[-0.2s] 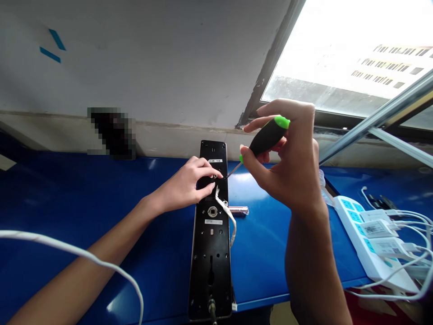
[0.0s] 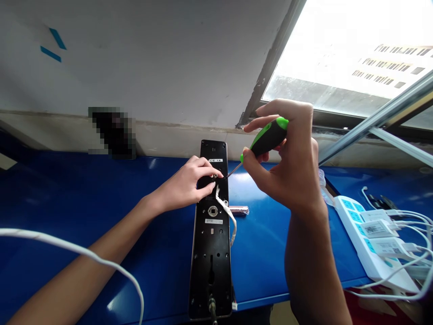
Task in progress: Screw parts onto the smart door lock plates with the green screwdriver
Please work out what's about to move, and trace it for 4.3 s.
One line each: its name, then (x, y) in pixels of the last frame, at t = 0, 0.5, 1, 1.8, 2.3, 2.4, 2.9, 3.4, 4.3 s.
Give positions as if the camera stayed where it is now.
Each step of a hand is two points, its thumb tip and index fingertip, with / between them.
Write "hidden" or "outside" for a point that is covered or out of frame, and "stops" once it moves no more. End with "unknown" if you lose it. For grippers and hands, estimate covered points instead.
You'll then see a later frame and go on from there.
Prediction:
green and black screwdriver: (265, 140) (264, 141) (264, 141) (264, 141) (265, 142) (265, 141) (279, 137) (294, 136) (322, 179)
left hand: (216, 184)/(224, 178) (215, 184)/(224, 179) (216, 184)/(224, 178) (216, 184)/(224, 179) (215, 184)/(224, 178) (216, 184)/(224, 178) (218, 185)/(224, 177) (224, 185)/(224, 185) (261, 201)/(259, 208)
right hand: (247, 154)/(257, 119) (248, 158)/(256, 120) (249, 155)/(255, 123) (247, 153)/(256, 121) (249, 153)/(257, 122) (249, 153)/(257, 121) (261, 151)/(279, 114) (268, 147)/(297, 106) (312, 184)/(315, 168)

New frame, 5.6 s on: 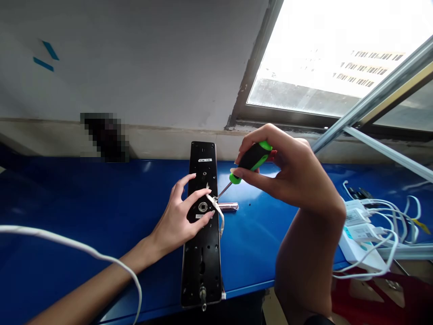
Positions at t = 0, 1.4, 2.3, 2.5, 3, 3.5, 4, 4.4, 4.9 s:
green and black screwdriver: (249, 162) (242, 164) (240, 158) (240, 159) (238, 160) (241, 159) (241, 159) (241, 156) (241, 154)
black smart door lock plate: (202, 219) (205, 206) stops
left hand: (209, 211)/(211, 193) (212, 194)/(214, 183) (200, 190)/(209, 181) (190, 189)/(202, 193) (189, 191)/(198, 192) (201, 188)/(213, 187) stops
right hand: (238, 173)/(240, 156) (232, 166)/(226, 161) (235, 158)/(224, 145) (233, 158)/(223, 146) (223, 163)/(220, 149) (229, 161)/(227, 148) (229, 158)/(227, 145) (235, 161)/(223, 139) (237, 160)/(224, 136)

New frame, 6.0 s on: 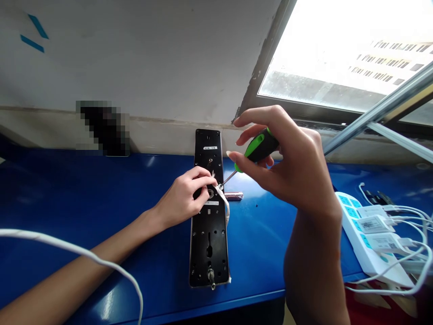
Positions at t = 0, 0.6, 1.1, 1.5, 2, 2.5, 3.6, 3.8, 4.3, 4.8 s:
right hand: (241, 156)/(237, 131) (241, 156)/(237, 133) (241, 157)/(237, 136) (245, 161)/(237, 133) (248, 158)/(240, 131) (248, 162)/(242, 135) (243, 162)/(241, 131) (241, 156)/(244, 139) (243, 157)/(242, 137) (244, 157)/(242, 135)

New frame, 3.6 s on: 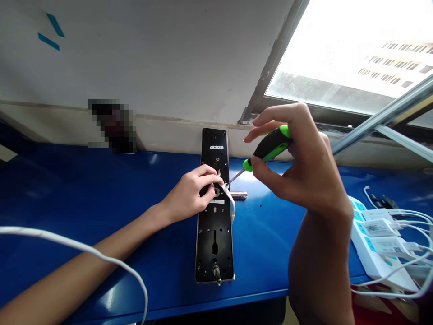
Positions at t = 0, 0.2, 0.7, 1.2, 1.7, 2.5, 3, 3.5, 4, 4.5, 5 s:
right hand: (254, 161)/(254, 131) (252, 155)/(256, 138) (254, 157)/(255, 136) (255, 156)/(254, 134) (255, 157)/(255, 137) (252, 157)/(254, 134) (251, 158)/(253, 132) (250, 160)/(251, 133) (263, 161)/(259, 128) stops

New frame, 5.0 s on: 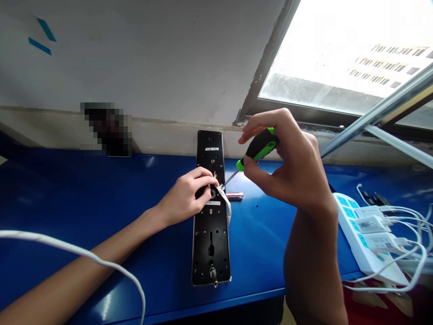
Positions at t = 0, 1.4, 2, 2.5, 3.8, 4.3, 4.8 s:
green and black screwdriver: (256, 150) (260, 152) (259, 150) (258, 150) (259, 149) (262, 145) (271, 139)
right hand: (252, 161)/(244, 138) (246, 157)/(248, 138) (249, 161)/(248, 128) (250, 160)/(247, 131) (247, 157)/(248, 131) (253, 159)/(253, 125) (258, 154)/(269, 121)

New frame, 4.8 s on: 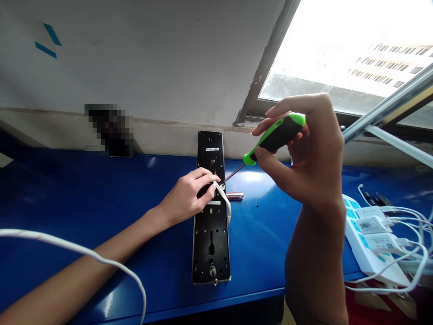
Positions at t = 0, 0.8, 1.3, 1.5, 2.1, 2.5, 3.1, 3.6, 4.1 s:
green and black screwdriver: (271, 140) (276, 137) (300, 143) (302, 155) (310, 181) (310, 180) (294, 173) (244, 157) (224, 157)
left hand: (215, 187)/(222, 183) (219, 188)/(221, 186) (228, 191)/(230, 190) (241, 196)/(243, 198) (253, 199)/(255, 206) (252, 200)/(254, 204) (220, 183)/(231, 181) (198, 197)/(207, 187) (197, 199)/(205, 191)
right hand: (258, 155)/(268, 122) (260, 147)/(277, 125) (288, 154)/(302, 127) (294, 168)/(293, 147) (305, 185)/(301, 170) (305, 185)/(301, 169) (287, 183)/(285, 160) (236, 165)/(242, 142) (209, 160)/(222, 145)

